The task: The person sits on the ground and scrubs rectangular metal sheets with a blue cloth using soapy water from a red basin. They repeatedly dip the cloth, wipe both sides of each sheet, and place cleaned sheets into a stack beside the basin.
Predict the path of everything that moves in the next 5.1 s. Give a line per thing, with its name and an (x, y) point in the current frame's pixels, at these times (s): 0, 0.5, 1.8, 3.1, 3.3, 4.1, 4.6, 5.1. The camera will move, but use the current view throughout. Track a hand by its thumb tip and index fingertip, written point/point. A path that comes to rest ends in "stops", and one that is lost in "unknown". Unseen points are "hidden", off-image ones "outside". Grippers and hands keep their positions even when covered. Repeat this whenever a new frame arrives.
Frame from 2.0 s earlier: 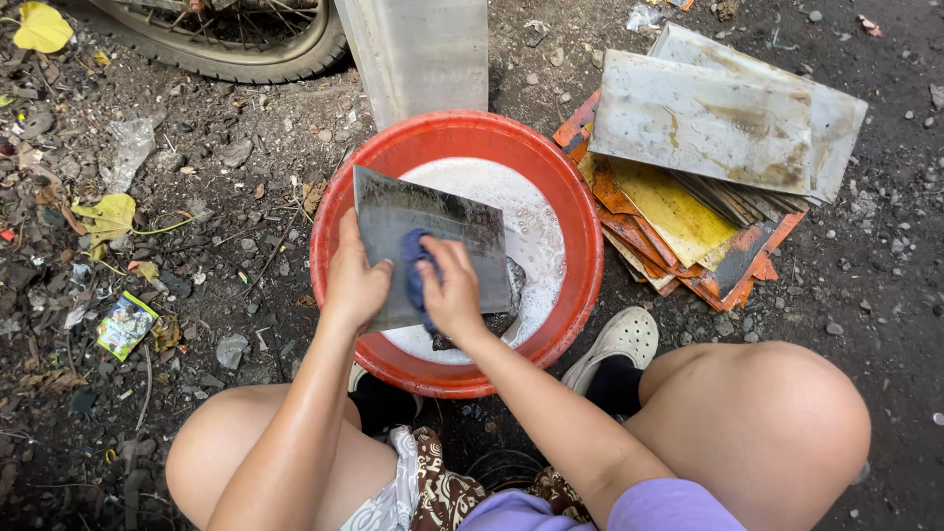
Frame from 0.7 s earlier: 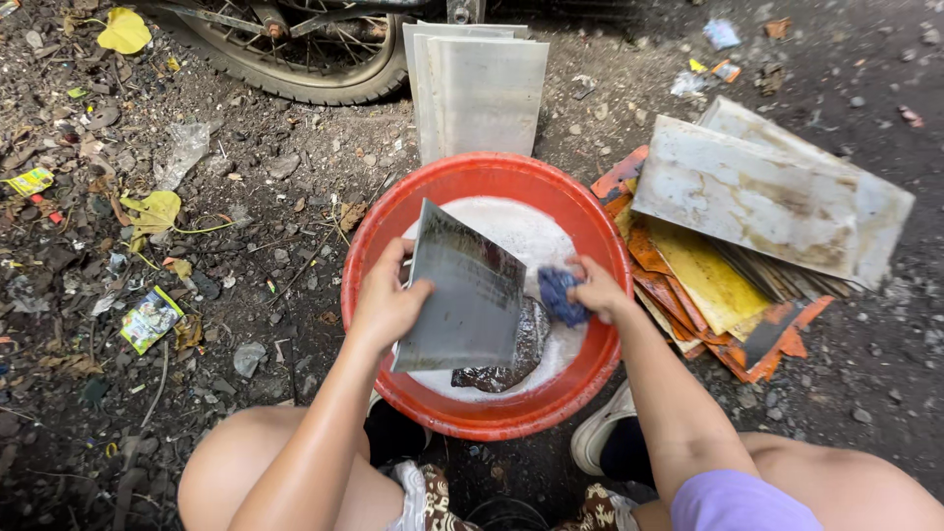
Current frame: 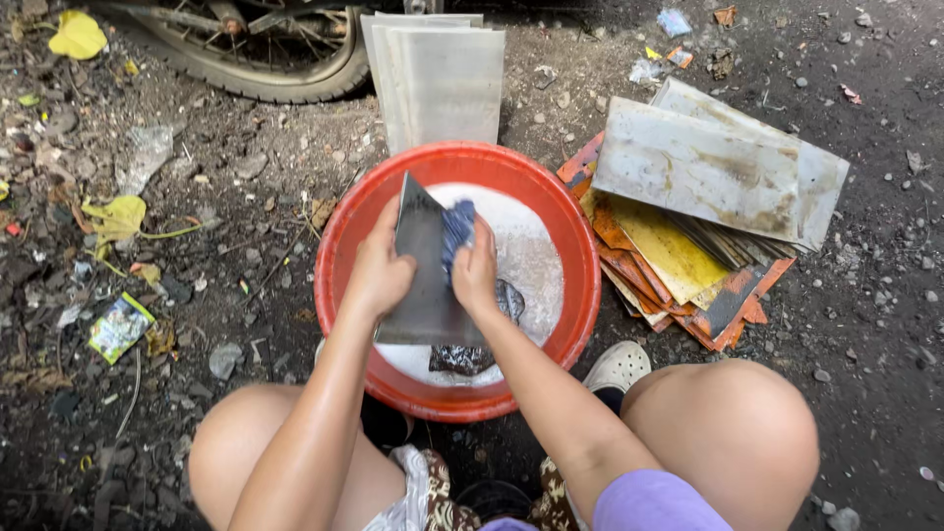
blue cloth: (457, 232) (428, 235) (480, 278) (461, 277) (439, 265) (495, 289) (491, 291) (501, 281)
left hand: (403, 260)/(401, 195) (405, 278)/(392, 215) (412, 262)/(392, 204) (408, 268)/(383, 195) (404, 265)/(380, 193) (410, 270)/(381, 203) stops
right hand: (467, 249)/(476, 217) (438, 245)/(445, 218) (482, 270)/(490, 253) (470, 265)/(478, 247) (454, 262)/(455, 244) (501, 278)/(503, 265) (498, 281)/(500, 266) (507, 266)/(511, 251)

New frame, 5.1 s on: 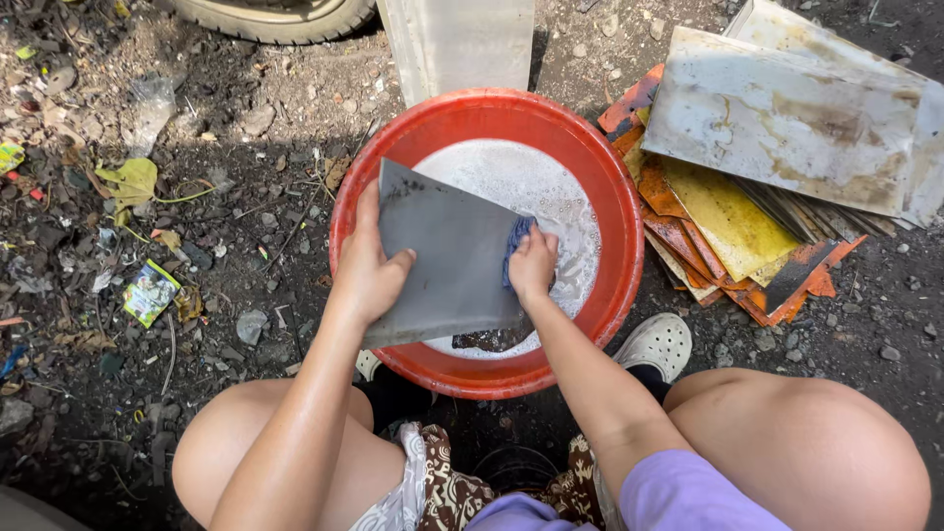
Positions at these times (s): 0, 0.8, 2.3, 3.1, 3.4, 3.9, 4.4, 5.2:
blue cloth: (516, 246) (514, 266) (490, 232) (523, 278) (528, 312) (433, 334) (482, 249) (560, 233)
left hand: (405, 256)/(368, 181) (399, 254)/(357, 180) (410, 261)/(378, 187) (408, 258)/(373, 187) (403, 259)/(386, 216) (394, 261)/(375, 215) (413, 262)/(397, 220) (412, 260)/(395, 217)
right hand: (523, 230)/(527, 212) (520, 270)/(522, 251) (500, 230)/(499, 205) (524, 293)/(521, 269) (533, 318)/(526, 295) (457, 351)/(435, 323) (492, 267)/(484, 242) (557, 278)/(549, 245)

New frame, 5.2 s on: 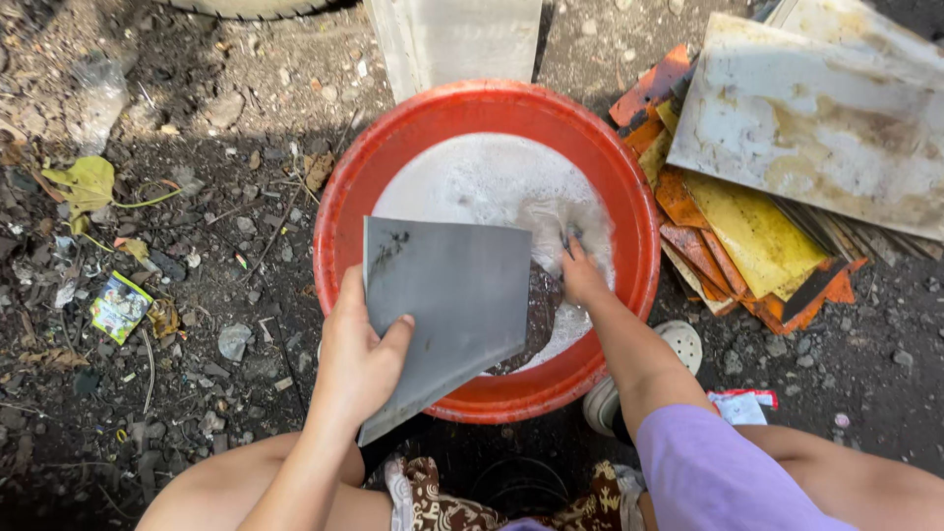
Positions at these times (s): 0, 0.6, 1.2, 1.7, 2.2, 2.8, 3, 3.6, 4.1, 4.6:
gray rectangular metal sheet: (443, 310) (453, 317) (449, 315) (454, 306) (468, 326) (476, 327) (464, 346) (473, 351) (481, 354) (525, 383)
blue cloth: (569, 239) (585, 245) (428, 279) (458, 247) (455, 260) (462, 314) (516, 294) (518, 301) (465, 307) (521, 333)
left hand: (404, 321)/(382, 267) (412, 319)/(402, 235) (410, 301)/(401, 209) (418, 306)/(396, 213) (443, 325)/(435, 225) (447, 351)/(453, 253) (441, 357)/(443, 256) (435, 366)/(448, 266) (441, 339)/(464, 278) (465, 305)/(444, 290)
right hand: (565, 289)/(557, 253) (593, 250)/(576, 212) (446, 279)/(417, 254) (478, 266)/(446, 241) (486, 296)/(449, 275) (489, 348)/(456, 319) (525, 302)/(517, 255) (527, 308)/(535, 254) (481, 313)/(421, 287) (504, 317)/(489, 274)

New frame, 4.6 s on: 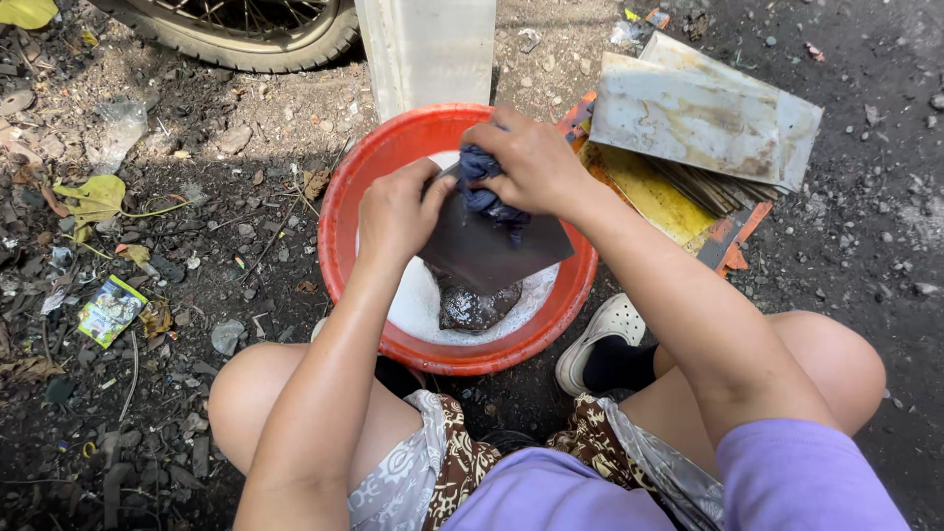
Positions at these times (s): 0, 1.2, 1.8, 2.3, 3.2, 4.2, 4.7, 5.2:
gray rectangular metal sheet: (494, 233) (483, 156) (474, 157) (431, 217) (435, 232) stops
blue cloth: (490, 189) (573, 170) (554, 205) (539, 233) (500, 236) (494, 248) (433, 253) (440, 247)
left hand: (452, 177)/(437, 172) (418, 229)/(382, 240) (412, 164)/(410, 158) (385, 195)/(376, 194) (395, 240)/(366, 216) (403, 249)/(377, 219) stops
right hand: (478, 182)/(468, 141) (612, 126)/(621, 126) (588, 195)/(583, 192) (548, 209)/(569, 210) (507, 238)/(506, 226) (498, 241)/(498, 227) (443, 250)/(445, 238) (453, 250)/(458, 234)

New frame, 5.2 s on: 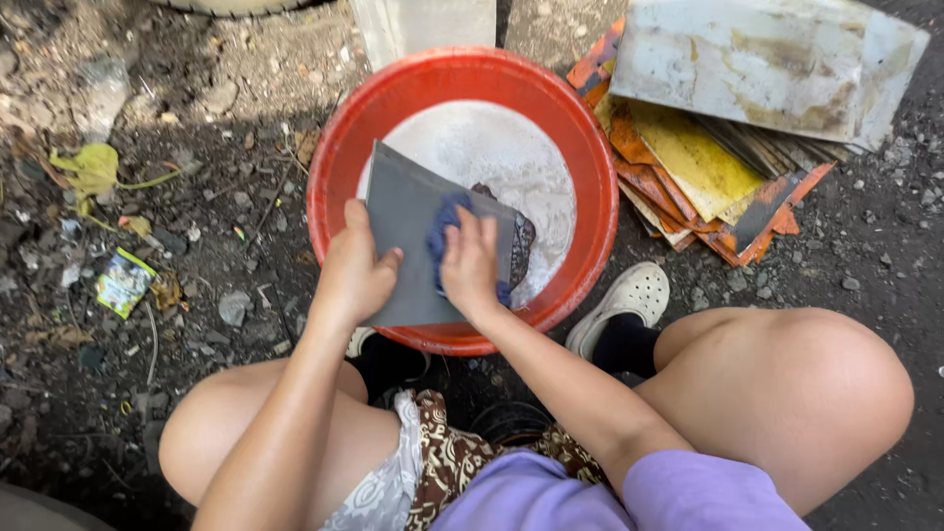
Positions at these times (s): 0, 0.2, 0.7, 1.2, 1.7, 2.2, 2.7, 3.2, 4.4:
gray rectangular metal sheet: (432, 240) (432, 236) (432, 246) (436, 257) (450, 257) (436, 249) (401, 222) (410, 209) (460, 227)
blue cloth: (447, 236) (435, 193) (509, 230) (397, 175) (415, 176) (515, 230) (545, 191) hidden (447, 185)
left hand: (397, 254)/(365, 223) (390, 252)/(357, 219) (388, 259)/(359, 213) (397, 260)/(373, 190) (403, 264)/(381, 195) (389, 245)/(364, 207) (332, 210)/(325, 205) (347, 200)/(335, 191) (403, 151)/(401, 130)
right hand: (461, 239)/(467, 220) (450, 211)/(443, 180) (517, 229)/(519, 208) (416, 192)/(408, 158) (417, 199)/(420, 165) (518, 235)/(520, 211) (549, 187)/(557, 170) (554, 243)/(543, 221) (491, 148)/(475, 108)

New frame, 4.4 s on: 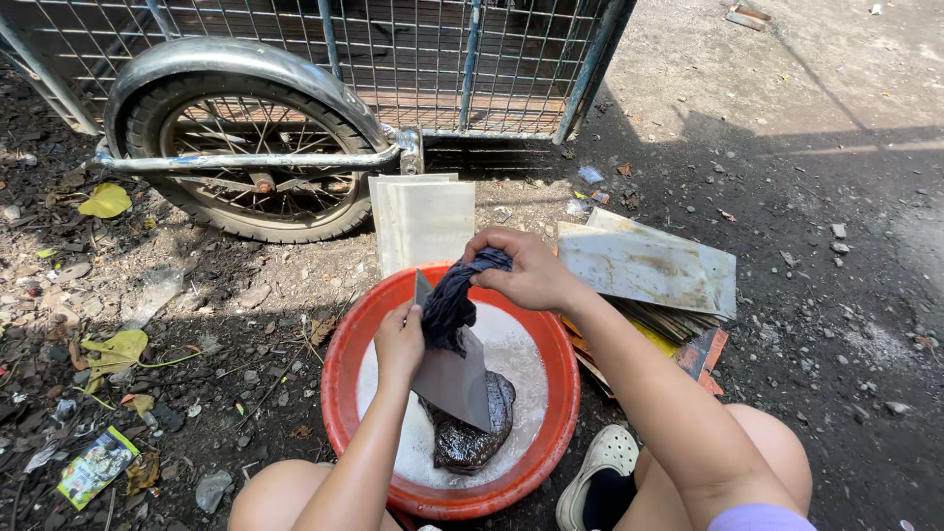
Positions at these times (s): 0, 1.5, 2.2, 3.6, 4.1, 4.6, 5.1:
gray rectangular metal sheet: (450, 361) (452, 318) (459, 351) (439, 351) (430, 342) (437, 338) (444, 349)
blue cloth: (454, 299) (431, 332) (466, 278) (483, 349) (503, 380) (516, 340) (445, 300)
left hand: (415, 307)/(412, 297) (411, 298)/(428, 288) (428, 359)/(444, 302) (416, 345)/(407, 333) (400, 336)/(384, 313) (416, 333)/(417, 300) (428, 328)/(428, 283)
right hand: (478, 280)/(469, 261) (429, 351)/(436, 320) (465, 289)/(479, 262) (494, 353)/(500, 336) (512, 404)/(513, 396) (527, 335)/(519, 326) (460, 305)/(452, 261)

